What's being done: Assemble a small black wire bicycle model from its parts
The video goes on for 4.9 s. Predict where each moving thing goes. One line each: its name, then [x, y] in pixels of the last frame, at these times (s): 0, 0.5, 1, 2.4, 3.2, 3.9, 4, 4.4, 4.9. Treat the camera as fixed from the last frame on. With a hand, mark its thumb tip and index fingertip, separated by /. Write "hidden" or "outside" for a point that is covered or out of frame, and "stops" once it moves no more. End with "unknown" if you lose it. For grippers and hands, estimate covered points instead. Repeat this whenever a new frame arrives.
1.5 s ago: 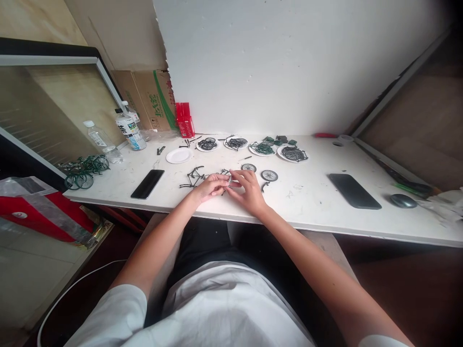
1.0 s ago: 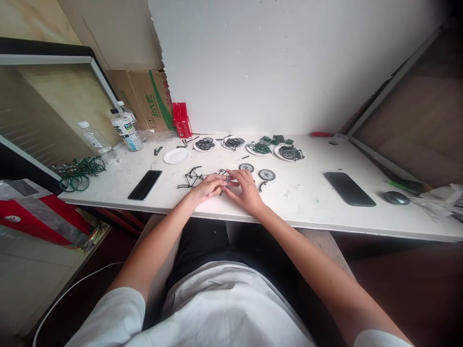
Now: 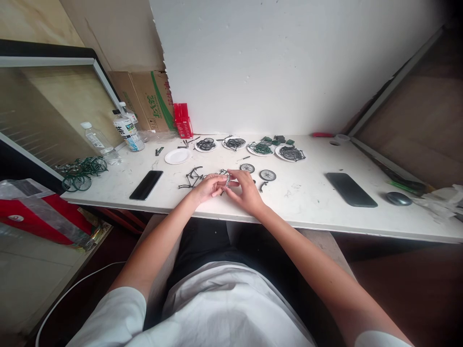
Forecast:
small bicycle crank assembly: [226, 181] [226, 182] [224, 181] [224, 180] [216, 155] [213, 160] stops
left hand: [228, 178]/[229, 185] [228, 182]/[230, 183] [229, 183]/[229, 181] [226, 185]/[223, 181] [225, 159]/[220, 157] [219, 162]/[215, 161] stops
right hand: [225, 188]/[226, 171] [225, 190]/[225, 170] [226, 189]/[225, 171] [223, 193]/[227, 170] [237, 174]/[233, 173] [228, 174]/[221, 178] [225, 175]/[220, 178] [222, 177]/[219, 179] [219, 179]/[217, 180]

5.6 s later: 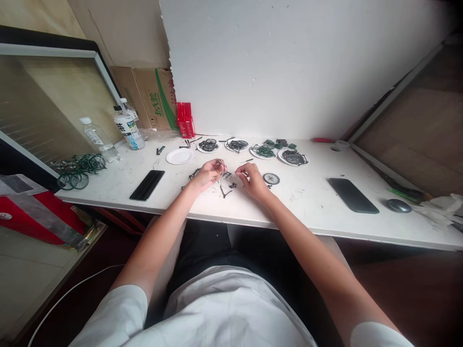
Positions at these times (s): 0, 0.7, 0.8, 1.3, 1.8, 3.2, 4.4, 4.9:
small bicycle crank assembly: [222, 168] [231, 173] [232, 173] [233, 174] stops
left hand: [227, 168]/[224, 167] [234, 180]/[231, 176] [235, 179]/[232, 176] [236, 179]/[234, 180] [236, 182]/[234, 181] stops
right hand: [237, 173]/[236, 175] [242, 171]/[241, 174] [241, 172]/[240, 174] [237, 175]/[236, 178] [236, 176]/[235, 178] [237, 178]/[236, 180] [236, 179]/[234, 183] [236, 180]/[235, 184]

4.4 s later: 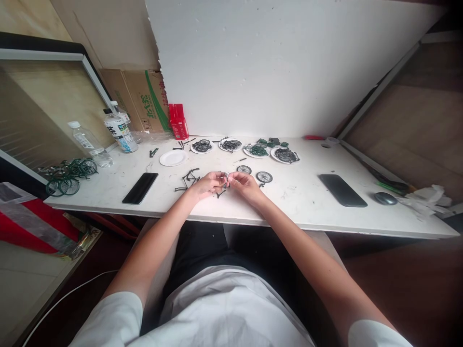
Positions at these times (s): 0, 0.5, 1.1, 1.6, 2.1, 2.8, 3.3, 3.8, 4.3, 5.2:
left hand: [228, 183]/[227, 181] [229, 184]/[227, 181] [232, 185]/[229, 181] [234, 186]/[231, 181] [234, 182]/[230, 180] [234, 177]/[235, 177] [232, 175]/[233, 178] [232, 175]/[235, 177] [229, 173]/[231, 176] [227, 172]/[229, 174]
right hand: [228, 178]/[227, 182] [228, 179]/[228, 184] [230, 181]/[232, 178] [231, 182]/[233, 173] [232, 180]/[232, 172] [234, 176]/[236, 172] [229, 179]/[234, 171] [229, 183]/[234, 172] [236, 171]/[238, 165] [244, 159]/[243, 162]

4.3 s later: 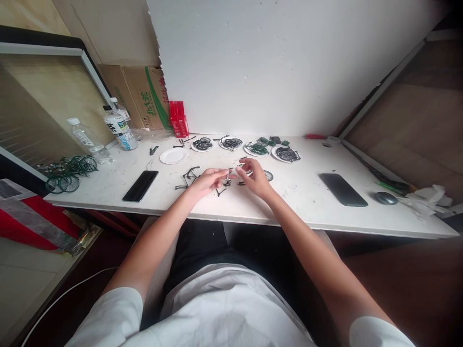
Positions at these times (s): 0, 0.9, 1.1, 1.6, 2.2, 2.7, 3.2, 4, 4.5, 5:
small thin screwdriver: [243, 158] [242, 158] [243, 158] [240, 171] [239, 171] [238, 172] stops
right hand: [238, 169]/[240, 163] [245, 158]/[244, 161] [247, 156]/[244, 157] [245, 167]/[243, 168] [245, 171]/[241, 170] [245, 171]/[241, 171] [245, 171]/[241, 172] [242, 172]/[241, 176] [242, 173]/[242, 177] [240, 173]/[244, 180]

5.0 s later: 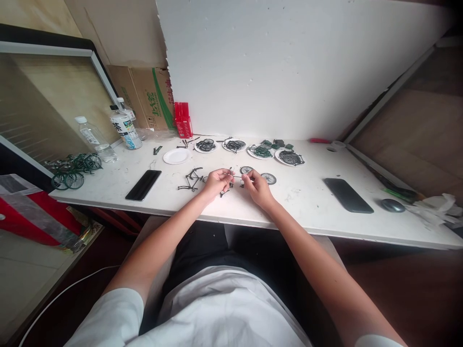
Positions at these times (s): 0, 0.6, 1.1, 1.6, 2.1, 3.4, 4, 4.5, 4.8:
right hand: [243, 175]/[247, 182] [244, 176]/[246, 179] [243, 175]/[248, 184] [238, 181]/[241, 188] [240, 175]/[240, 188] [237, 182]/[236, 184] [238, 176]/[235, 187] [235, 183]/[235, 188] [236, 177]/[236, 187]

